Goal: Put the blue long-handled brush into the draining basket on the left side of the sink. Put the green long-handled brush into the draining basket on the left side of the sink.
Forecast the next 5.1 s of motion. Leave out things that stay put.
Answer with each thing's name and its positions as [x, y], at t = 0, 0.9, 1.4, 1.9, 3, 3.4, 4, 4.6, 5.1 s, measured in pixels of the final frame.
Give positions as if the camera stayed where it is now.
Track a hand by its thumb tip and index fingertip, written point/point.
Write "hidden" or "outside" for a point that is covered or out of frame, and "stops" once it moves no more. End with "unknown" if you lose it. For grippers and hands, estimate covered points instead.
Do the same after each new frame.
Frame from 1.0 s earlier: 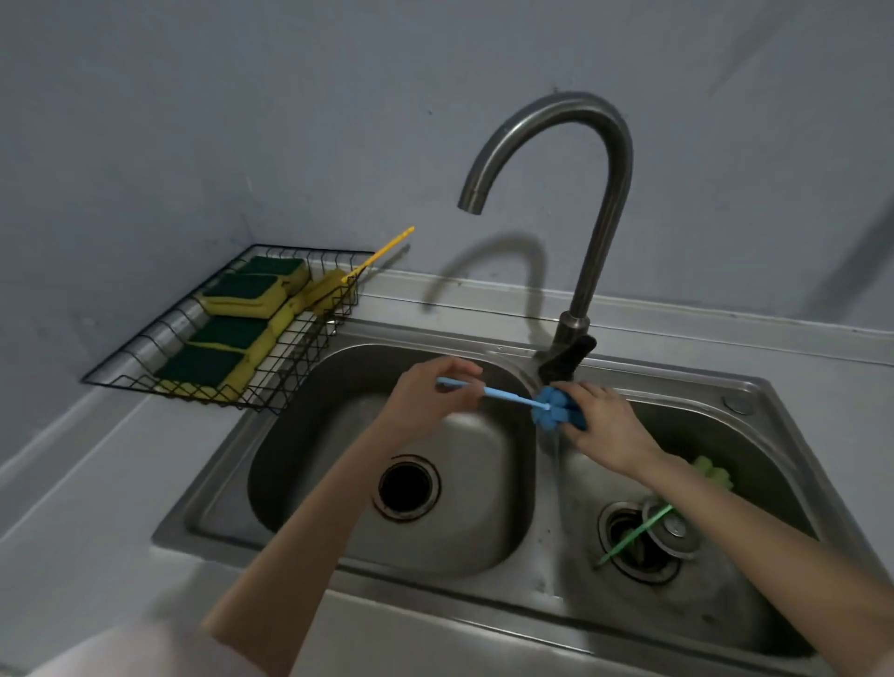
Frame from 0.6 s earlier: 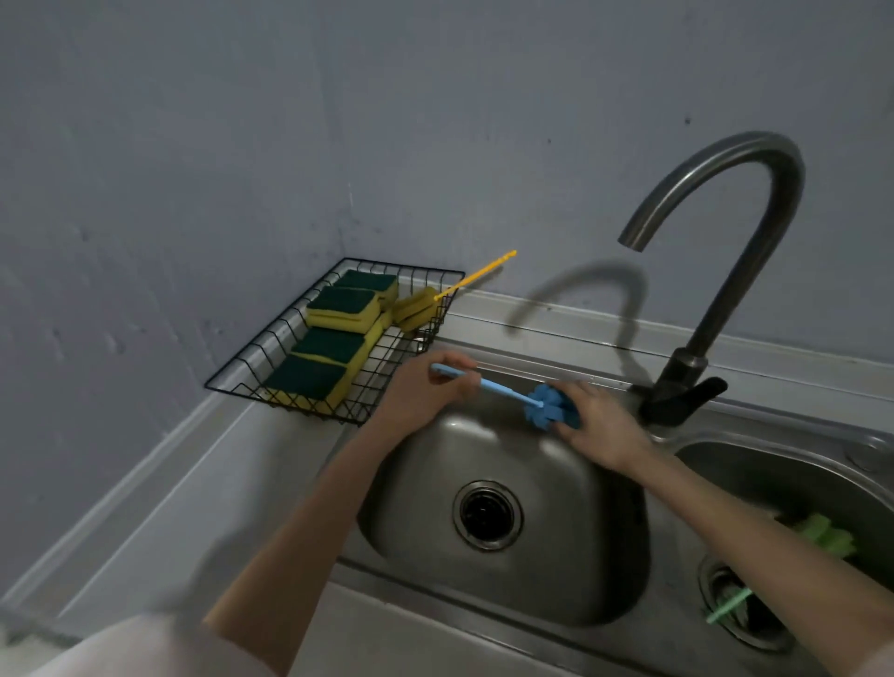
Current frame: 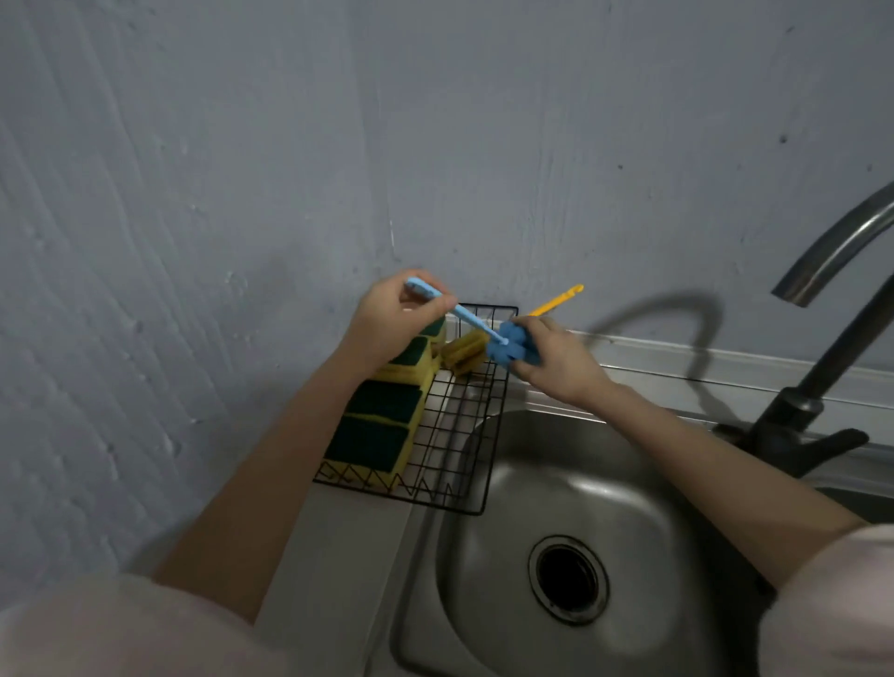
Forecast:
blue long-handled sponge brush: [487, 331] [483, 339] [504, 351] [509, 349] [498, 351] stops
left hand: [447, 298]/[446, 296] [492, 313]/[497, 296] [475, 366]/[479, 342] [483, 356]/[478, 331] [716, 500]/[713, 473] [845, 566]/[835, 547] [893, 676]/[869, 667] outside/[870, 672] outside/[879, 562]
right hand: [503, 361]/[509, 319] [480, 330]/[483, 330] [513, 330]/[513, 333] [534, 344]/[530, 348] [797, 501]/[771, 479] outside/[884, 529] outside/[888, 585] outside/[893, 587] outside

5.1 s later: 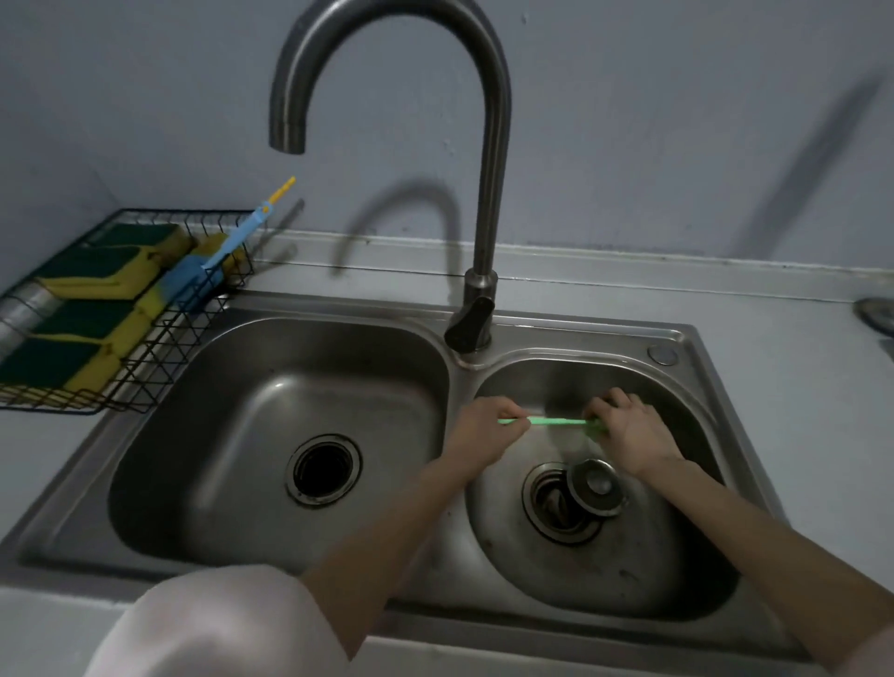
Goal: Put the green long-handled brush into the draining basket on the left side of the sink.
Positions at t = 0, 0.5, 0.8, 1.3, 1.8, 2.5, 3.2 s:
green long-handled sponge brush: [570, 422] [473, 369] [315, 353] [61, 325] [23, 196] [154, 261] [176, 279]
left hand: [525, 419]/[524, 415] [431, 311]/[430, 305] [285, 271]/[285, 260] [30, 221]/[52, 226] [32, 188]/[51, 164] [155, 302]/[165, 264] [165, 315]/[176, 285]
right hand: [592, 426]/[585, 408] [490, 384]/[494, 367] [360, 364]/[370, 353] [147, 339]/[158, 335] [85, 226]/[100, 227] [180, 259]/[191, 264] [200, 282]/[203, 285]

